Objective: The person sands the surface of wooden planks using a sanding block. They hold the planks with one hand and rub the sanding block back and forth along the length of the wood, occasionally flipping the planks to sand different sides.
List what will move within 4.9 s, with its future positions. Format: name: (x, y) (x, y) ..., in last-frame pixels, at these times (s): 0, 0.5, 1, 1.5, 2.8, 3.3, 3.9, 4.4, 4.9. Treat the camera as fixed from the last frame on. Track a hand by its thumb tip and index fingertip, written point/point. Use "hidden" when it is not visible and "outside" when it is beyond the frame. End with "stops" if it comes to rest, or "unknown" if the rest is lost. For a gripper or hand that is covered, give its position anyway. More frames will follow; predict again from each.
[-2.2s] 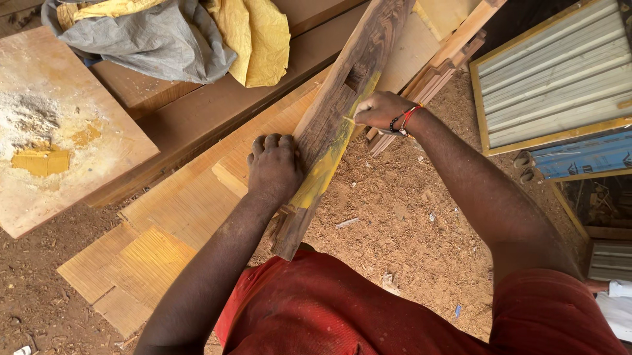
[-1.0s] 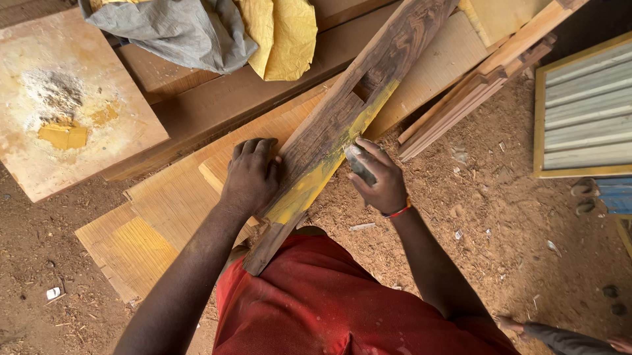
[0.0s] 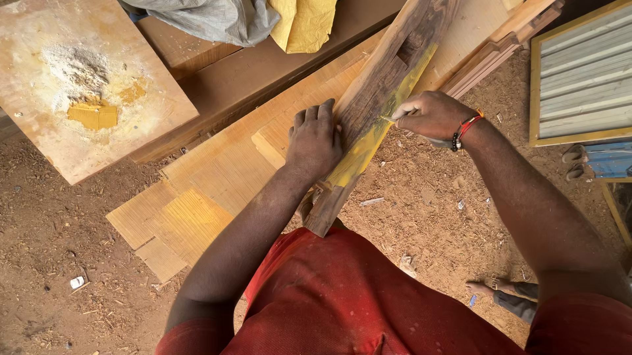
dark wooden plank with notched ends: (385, 87) (387, 86) (388, 83) (390, 76) (372, 80) (376, 69) (376, 78) (379, 79) (385, 70)
flat metal putty scraper: (407, 120) (387, 163) (407, 175) (440, 129) (460, 31) (473, 17) (437, 27) (461, 61) (477, 65)
left hand: (338, 128)/(329, 100) (339, 127)/(332, 103) (343, 134)/(328, 100) (337, 134)/(319, 103) (425, 21)/outside (424, 14)/outside (417, 17)/outside (413, 8)/outside (413, 19)/outside
right hand: (401, 125)/(399, 120) (377, 165)/(376, 160) (402, 179)/(392, 162) (450, 120)/(430, 104) (456, 46)/(446, 29) (466, 26)/(461, 7) (429, 30)/(428, 31) (457, 64)/(439, 51) (482, 51)/(465, 35)

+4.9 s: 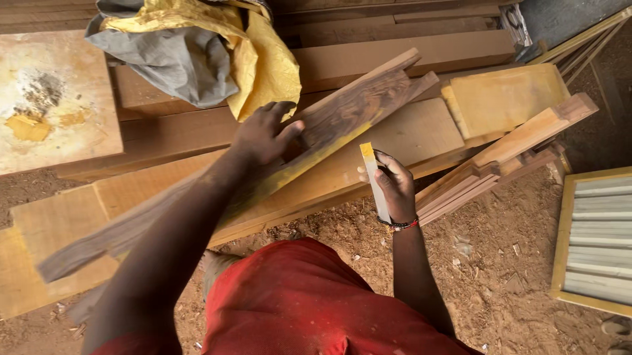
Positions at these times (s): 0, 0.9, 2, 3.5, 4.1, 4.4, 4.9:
dark wooden plank with notched ends: (276, 163) (267, 163) (232, 158) (218, 159) (225, 163) (230, 158) (227, 163)
flat metal putty scraper: (376, 182) (348, 187) (267, 172) (214, 219) (250, 200) (242, 181) (253, 155)
left hand: (302, 125)/(289, 102) (169, 172)/(171, 161) (170, 191)/(172, 175) (171, 196)/(178, 172) stops
right hand: (377, 170)/(372, 151) (348, 180)/(335, 156) (261, 184)/(263, 163) (198, 226)/(212, 214) (247, 204)/(254, 172) (246, 200)/(237, 162) (239, 153)/(255, 161)

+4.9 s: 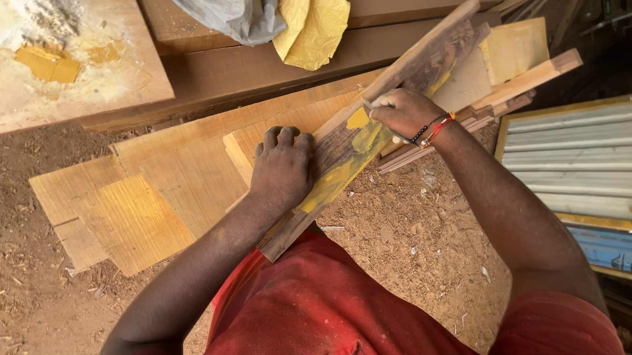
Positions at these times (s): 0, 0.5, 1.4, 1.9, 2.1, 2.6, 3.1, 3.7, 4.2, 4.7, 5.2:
dark wooden plank with notched ends: (370, 123) (370, 118) (375, 112) (378, 118) (379, 116) (384, 118) (393, 124) (384, 103) (389, 107) (367, 106) (361, 106)
flat metal putty scraper: (380, 113) (362, 156) (354, 141) (370, 160) (362, 172) (368, 147) (354, 214) (345, 268) (372, 245) (346, 168) (392, 125)
left hand: (305, 160)/(305, 136) (301, 161)/(306, 124) (304, 142)/(308, 111) (303, 139)/(307, 111) (304, 143)/(308, 115) (301, 141)/(308, 116) (298, 138)/(303, 121) (290, 91)/(291, 94) (294, 94)/(296, 97) (281, 120)/(281, 120) (286, 140)/(289, 135)
right hand: (370, 112)/(373, 119) (360, 166)/(352, 153) (349, 140)/(366, 150) (368, 178)/(353, 137) (364, 191)/(354, 154) (358, 151)/(359, 148) (353, 222)/(335, 206) (357, 264)/(342, 246) (387, 244)/(373, 217) (339, 174)/(353, 147) (385, 128)/(394, 109)

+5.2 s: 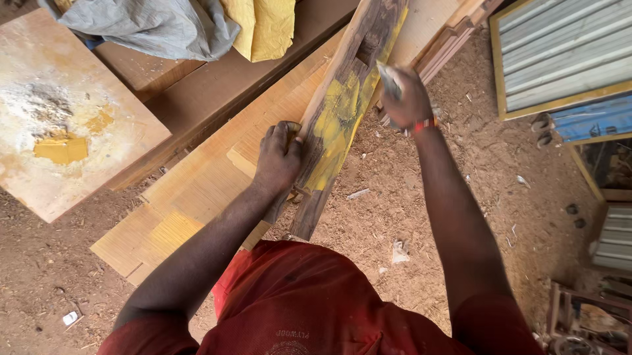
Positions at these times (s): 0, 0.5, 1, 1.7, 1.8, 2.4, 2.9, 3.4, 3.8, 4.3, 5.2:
dark wooden plank with notched ends: (353, 84) (342, 87) (341, 92) (353, 79) (354, 77) (330, 79) (377, 66) (373, 83) (366, 85) (361, 89) (351, 78)
flat metal putty scraper: (390, 83) (371, 115) (361, 168) (368, 216) (364, 216) (388, 215) (392, 188) (403, 180) (377, 194) (331, 173) (349, 168)
left hand: (298, 138)/(299, 132) (299, 148)/(297, 132) (299, 147)/(297, 131) (328, 191)/(321, 128) (328, 188)/(322, 124) (348, 75)/(362, 25) (324, 159)/(332, 102) (276, 205)/(240, 169) (271, 172)/(271, 151) (266, 168)/(279, 161) (261, 172)/(274, 165)
right hand: (384, 88)/(387, 66) (364, 121)/(363, 117) (351, 174)/(352, 170) (374, 219)/(364, 202) (368, 221)/(360, 204) (388, 220)/(383, 204) (393, 196)/(386, 178) (416, 178)/(388, 160) (380, 194)/(357, 168) (339, 190)/(325, 164) (352, 182)/(340, 154)

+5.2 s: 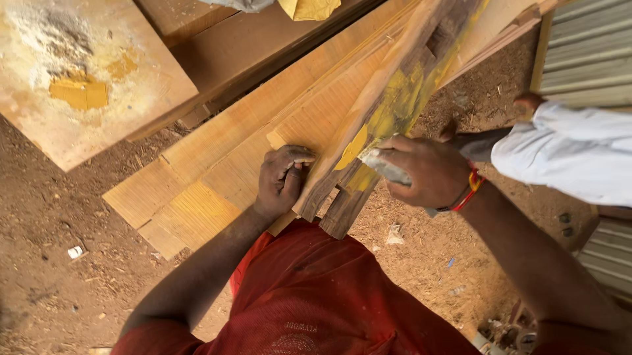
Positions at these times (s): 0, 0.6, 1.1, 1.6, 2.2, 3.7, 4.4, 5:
dark wooden plank with notched ends: (420, 74) (420, 81) (427, 79) (422, 82) (426, 76) (469, 53) (432, 52) (408, 50)
flat metal putty scraper: (389, 171) (368, 183) (399, 175) (407, 146) (380, 200) (492, 172) (484, 115) (497, 67)
left hand: (295, 162)/(311, 157) (298, 168)/(316, 162) (297, 167)/(314, 163) (294, 172)/(315, 165) (297, 165)/(317, 158) (419, 133)/(420, 90) (431, 72)/(425, 1) (421, 38)/outside
right hand: (390, 188)/(382, 154) (358, 187)/(360, 169) (396, 190)/(390, 154) (394, 152)/(396, 127) (370, 206)/(373, 198) (505, 164)/(476, 145) (499, 102)/(469, 90) (513, 53)/(482, 52)

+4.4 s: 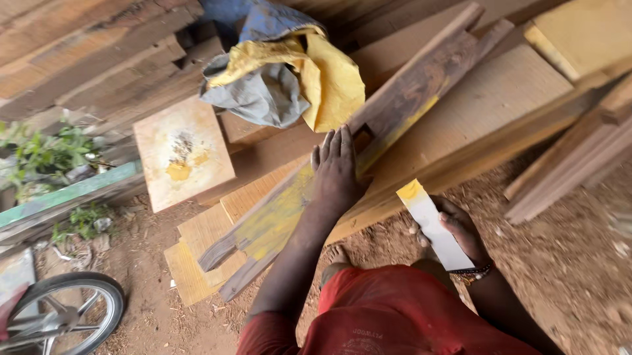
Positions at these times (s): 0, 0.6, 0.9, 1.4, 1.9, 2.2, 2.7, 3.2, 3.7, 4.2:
dark wooden plank with notched ends: (341, 163) (319, 158) (339, 168) (340, 161) (358, 157) (353, 156) (348, 158) (352, 159) (350, 161) (346, 165)
flat metal putty scraper: (434, 226) (471, 177) (468, 165) (423, 126) (447, 119) (421, 143) (427, 120) (440, 108) (411, 161) (412, 166)
left hand: (372, 178)/(341, 125) (374, 149)/(339, 106) (389, 163)/(358, 114) (385, 156)/(360, 110) (378, 146)/(371, 114) (377, 147)/(371, 115) (383, 150)/(373, 114) (380, 147)/(372, 117) (382, 144)/(373, 115) (384, 144)/(371, 113)
right hand: (445, 213)/(422, 198) (482, 164)/(450, 162) (478, 153)/(450, 144) (416, 142)/(419, 110) (434, 124)/(439, 110) (413, 146)/(416, 131) (419, 141)/(427, 108) (440, 111)/(442, 98) (404, 164)/(406, 146) (409, 172)/(409, 145)

